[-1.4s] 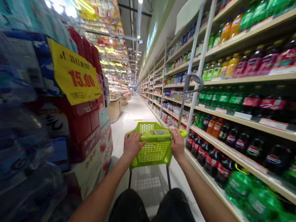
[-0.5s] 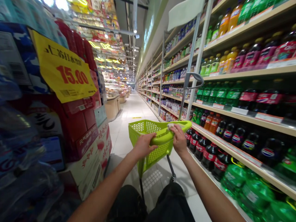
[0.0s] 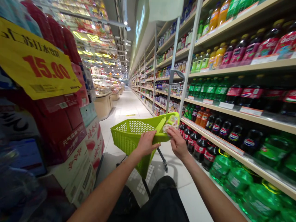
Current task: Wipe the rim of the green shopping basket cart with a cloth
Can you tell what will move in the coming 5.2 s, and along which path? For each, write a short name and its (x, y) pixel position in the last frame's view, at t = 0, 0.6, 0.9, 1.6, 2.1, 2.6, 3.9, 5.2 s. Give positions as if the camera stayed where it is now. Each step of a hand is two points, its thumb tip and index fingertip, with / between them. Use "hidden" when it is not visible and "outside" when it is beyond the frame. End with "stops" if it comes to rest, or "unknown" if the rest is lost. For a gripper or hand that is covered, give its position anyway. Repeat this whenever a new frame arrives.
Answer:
green shopping basket cart: (141, 141) (140, 144) (141, 144) (142, 143) (141, 142) (141, 142) (144, 132) (145, 134)
crumpled whitish cloth: (170, 126) (173, 128) (174, 130) (168, 141) (163, 163) (157, 135) (149, 132) (119, 139)
left hand: (159, 144)/(155, 132) (156, 148)/(156, 136) (155, 149)/(155, 136) (148, 152)/(148, 138) (149, 152)/(149, 138) (148, 152)/(148, 138) (151, 135)/(151, 128) (121, 142)/(125, 137)
right hand: (172, 138)/(168, 130) (176, 131)/(174, 128) (182, 134)/(177, 133) (172, 151)/(167, 151) (165, 163)/(160, 161) (159, 138)/(154, 136) (150, 132)/(148, 130) (163, 130)/(163, 129)

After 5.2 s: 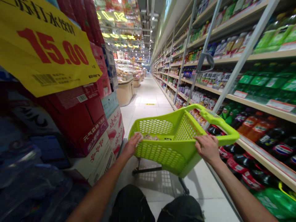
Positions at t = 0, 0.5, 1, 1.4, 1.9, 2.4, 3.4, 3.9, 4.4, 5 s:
crumpled whitish cloth: (138, 138) (136, 137) (142, 136) (150, 139) (176, 143) (183, 153) (179, 142) (130, 140) (148, 147) (165, 154)
left hand: (140, 142)/(144, 137) (139, 142)/(142, 135) (143, 141)/(147, 134) (148, 141)/(151, 133) (181, 152)/(182, 140) (184, 157)/(182, 154) (141, 148)/(144, 137) (124, 149)/(129, 136) (134, 147)/(138, 135) (148, 151)/(154, 139)
right hand: (196, 140)/(194, 138) (189, 139)/(188, 136) (187, 140)/(185, 136) (190, 142)/(186, 136) (180, 146)/(181, 139) (189, 156)/(189, 149) (182, 156)/(177, 148) (135, 152)/(130, 148) (151, 156)/(146, 152) (169, 160)/(162, 154)

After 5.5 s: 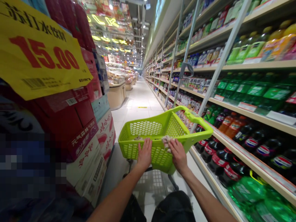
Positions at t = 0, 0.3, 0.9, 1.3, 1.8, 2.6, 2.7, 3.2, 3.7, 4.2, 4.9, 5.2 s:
green shopping basket cart: (156, 137) (155, 137) (154, 138) (155, 137) (155, 138) (159, 137) (160, 136) (162, 133) (164, 133) (169, 134) (169, 136) (168, 137)
crumpled whitish cloth: (166, 142) (175, 147) (186, 136) (196, 130) (173, 138) (171, 137) (162, 140) (153, 143) (160, 151) (173, 154) (177, 153) (161, 151)
left hand: (147, 154)/(151, 141) (150, 154)/(155, 141) (157, 155)/(159, 141) (154, 155)/(156, 141) (153, 155)/(155, 141) (144, 156)/(145, 141) (145, 156)/(147, 141) (143, 160)/(145, 145) (149, 160)/(154, 149) (155, 157)/(160, 148) (152, 159)/(158, 148) (152, 158)/(158, 148)
right hand: (172, 154)/(167, 148) (180, 157)/(175, 150) (188, 143)/(182, 135) (198, 139)/(193, 130) (177, 144)/(171, 138) (173, 144)/(168, 137) (165, 146)/(160, 140) (158, 149)/(152, 142) (164, 159)/(159, 151) (175, 157)/(170, 149) (179, 161)/(175, 152) (159, 166)/(155, 159)

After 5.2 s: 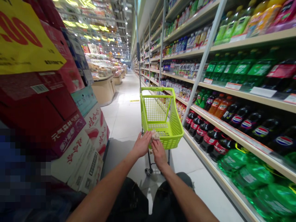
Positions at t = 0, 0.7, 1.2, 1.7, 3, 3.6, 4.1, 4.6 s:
crumpled whitish cloth: (155, 136) (162, 149) (165, 153) (178, 136) (159, 150) (176, 141) (181, 134) (177, 134)
left hand: (146, 144)/(152, 134) (153, 151)/(158, 140) (167, 151)/(170, 153) (154, 146)/(157, 134) (149, 150)/(155, 138) (154, 151)/(159, 140) (148, 148)/(152, 136) (147, 148)/(151, 136)
right hand: (154, 150)/(149, 144) (170, 159)/(163, 151) (163, 161)/(166, 148) (180, 147)/(174, 141) (161, 156)/(155, 153) (178, 149)/(173, 143) (183, 142)/(180, 134) (176, 141)/(172, 134)

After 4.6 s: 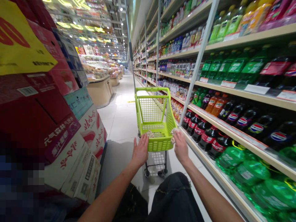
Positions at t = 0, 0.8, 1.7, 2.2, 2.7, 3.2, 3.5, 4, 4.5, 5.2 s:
green shopping basket cart: (155, 121) (157, 122) (158, 122) (158, 123) (156, 126) (150, 125) (147, 124) (143, 122) (141, 126) (141, 125)
crumpled whitish cloth: (174, 134) (174, 134) (163, 136) (187, 135) (187, 139) (173, 127) (134, 123) (147, 123) (161, 127) (165, 128)
left hand: (145, 150)/(148, 137) (144, 148)/(147, 136) (149, 143)/(151, 136) (166, 151)/(171, 141) (137, 132)/(143, 121) (129, 131)/(133, 119) (119, 128)/(122, 118) (126, 130)/(132, 120) (121, 132)/(125, 122) (131, 134)/(135, 125)
right hand: (174, 141)/(169, 134) (174, 141)/(169, 134) (169, 143)/(163, 136) (191, 143)/(185, 136) (187, 145)/(182, 137) (173, 132)/(168, 125) (138, 127)/(132, 119) (148, 125)/(143, 125) (163, 132)/(158, 126) (169, 134)/(164, 126)

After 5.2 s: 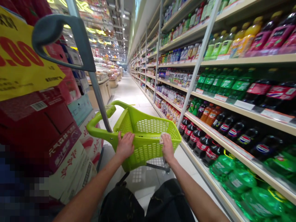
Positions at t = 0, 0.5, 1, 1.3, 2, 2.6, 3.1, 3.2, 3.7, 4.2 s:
crumpled whitish cloth: (163, 138) (155, 139) (97, 87) (101, 129) (126, 134) (126, 136) (141, 144) (143, 150) (146, 150) (156, 138)
left hand: (132, 144)/(136, 135) (133, 144)/(137, 136) (99, 138)/(102, 127) (101, 137)/(104, 129) (100, 139)/(107, 127) (111, 142)/(114, 129) (121, 144)/(129, 133) (120, 143)/(127, 133) (131, 145)/(136, 135) (141, 147)/(147, 137)
right hand: (167, 143)/(162, 136) (161, 146)/(156, 138) (105, 102)/(94, 88) (107, 134)/(101, 131) (131, 140)/(125, 133) (131, 145)/(126, 140) (143, 150)/(138, 146) (144, 152)/(139, 148) (150, 154)/(144, 149) (159, 149)/(154, 143)

